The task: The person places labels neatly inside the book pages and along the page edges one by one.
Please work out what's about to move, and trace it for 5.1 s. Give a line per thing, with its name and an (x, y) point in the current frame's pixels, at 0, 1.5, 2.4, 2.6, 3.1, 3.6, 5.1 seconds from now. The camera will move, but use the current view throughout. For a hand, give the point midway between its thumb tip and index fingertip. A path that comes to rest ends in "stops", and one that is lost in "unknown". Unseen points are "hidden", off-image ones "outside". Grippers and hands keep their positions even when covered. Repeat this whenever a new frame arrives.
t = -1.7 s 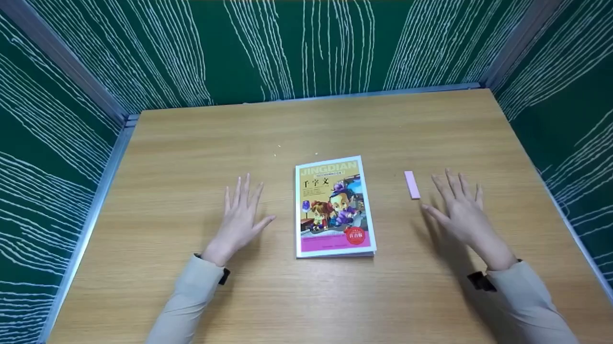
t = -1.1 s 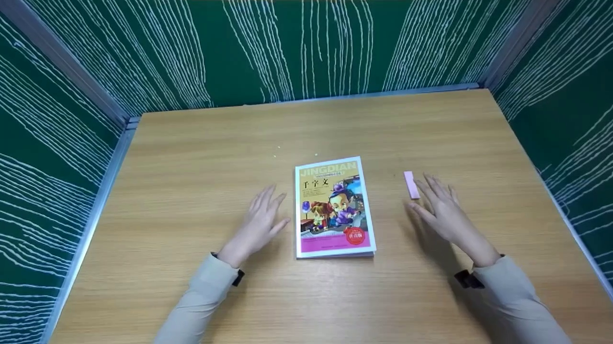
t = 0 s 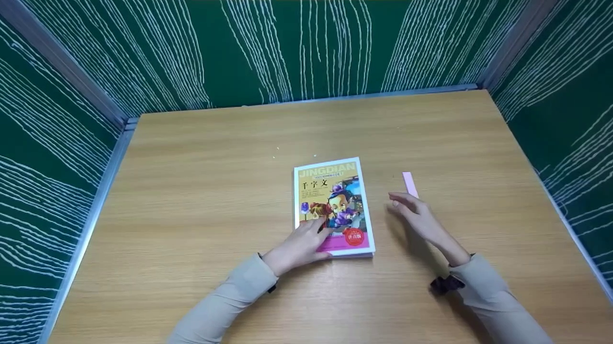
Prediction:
colorful children's book: (332, 208) (332, 210) (331, 209) (331, 210) (331, 210) (328, 208) (314, 206)
left hand: (345, 240) (343, 250) (336, 244) (335, 241) (333, 240) (331, 242) (296, 223)
right hand: (404, 197) (393, 199) (390, 197) (386, 197) (371, 200) (361, 199) (313, 217)

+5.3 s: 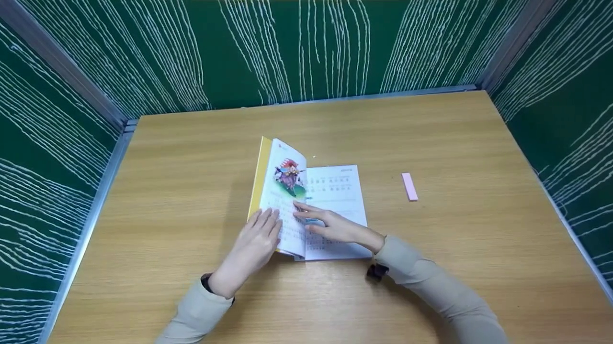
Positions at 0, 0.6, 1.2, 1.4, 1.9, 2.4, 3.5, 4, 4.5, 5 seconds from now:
left hand: (294, 227) (295, 232) (300, 232) (302, 232) (306, 223) (305, 221) (300, 221) stops
right hand: (312, 218) (314, 221) (337, 218) (348, 215) (377, 208) (396, 198) (422, 186) stops

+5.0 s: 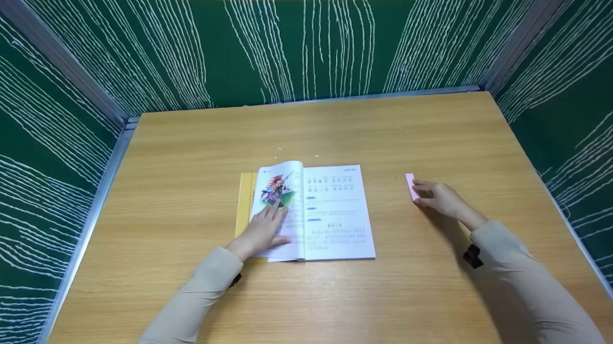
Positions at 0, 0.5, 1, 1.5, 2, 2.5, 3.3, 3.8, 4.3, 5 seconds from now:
pink sticky label: (413, 186) (413, 186) (413, 186) (413, 187) (413, 184) (414, 181) (420, 177) (423, 174) (426, 174) (409, 178)
right hand: (427, 191) (426, 192) (425, 192) (427, 191) (429, 185) (432, 177) (442, 173) (447, 173) (451, 173) (435, 176)

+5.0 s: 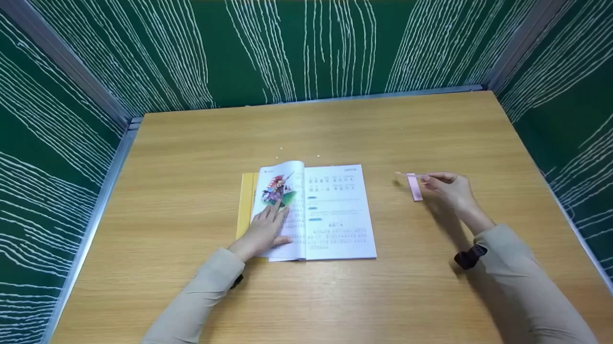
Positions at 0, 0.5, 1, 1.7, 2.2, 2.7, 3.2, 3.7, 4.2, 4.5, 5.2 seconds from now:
pink sticky label: (410, 178) (401, 170) (392, 172) (379, 173) (371, 178) (366, 178) (366, 179) (366, 179) (366, 179) (367, 179) (359, 179)
right hand: (437, 176) (424, 177) (415, 176) (404, 173) (396, 173) (391, 173) (390, 173) (390, 173) (391, 173) (392, 169) (375, 179)

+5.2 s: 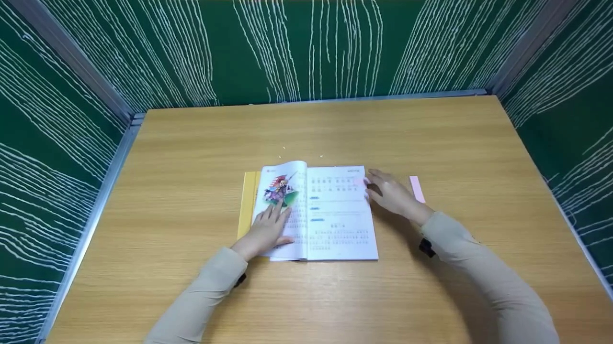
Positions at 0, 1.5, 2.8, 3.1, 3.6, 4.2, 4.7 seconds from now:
right hand: (378, 181) (362, 192) (386, 187) (399, 187) (419, 186) (430, 189) (431, 193)

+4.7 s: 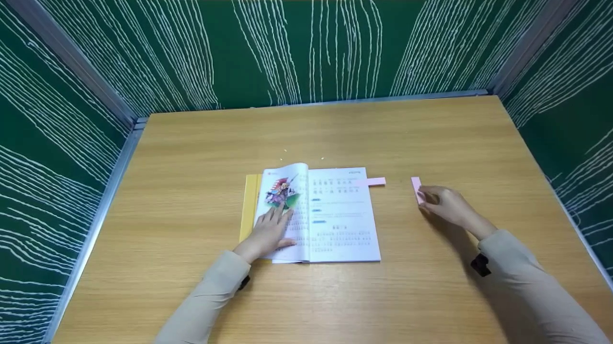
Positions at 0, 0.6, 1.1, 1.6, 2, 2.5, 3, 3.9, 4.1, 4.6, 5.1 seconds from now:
pink sticky label: (419, 190) (419, 190) (419, 190) (418, 191) (418, 190) (418, 185) (419, 184) (422, 182) (423, 182) stops
right hand: (431, 195) (432, 197) (433, 196) (433, 196) (432, 191) (435, 184) (435, 181) (444, 177) (443, 177) (448, 177) (451, 178)

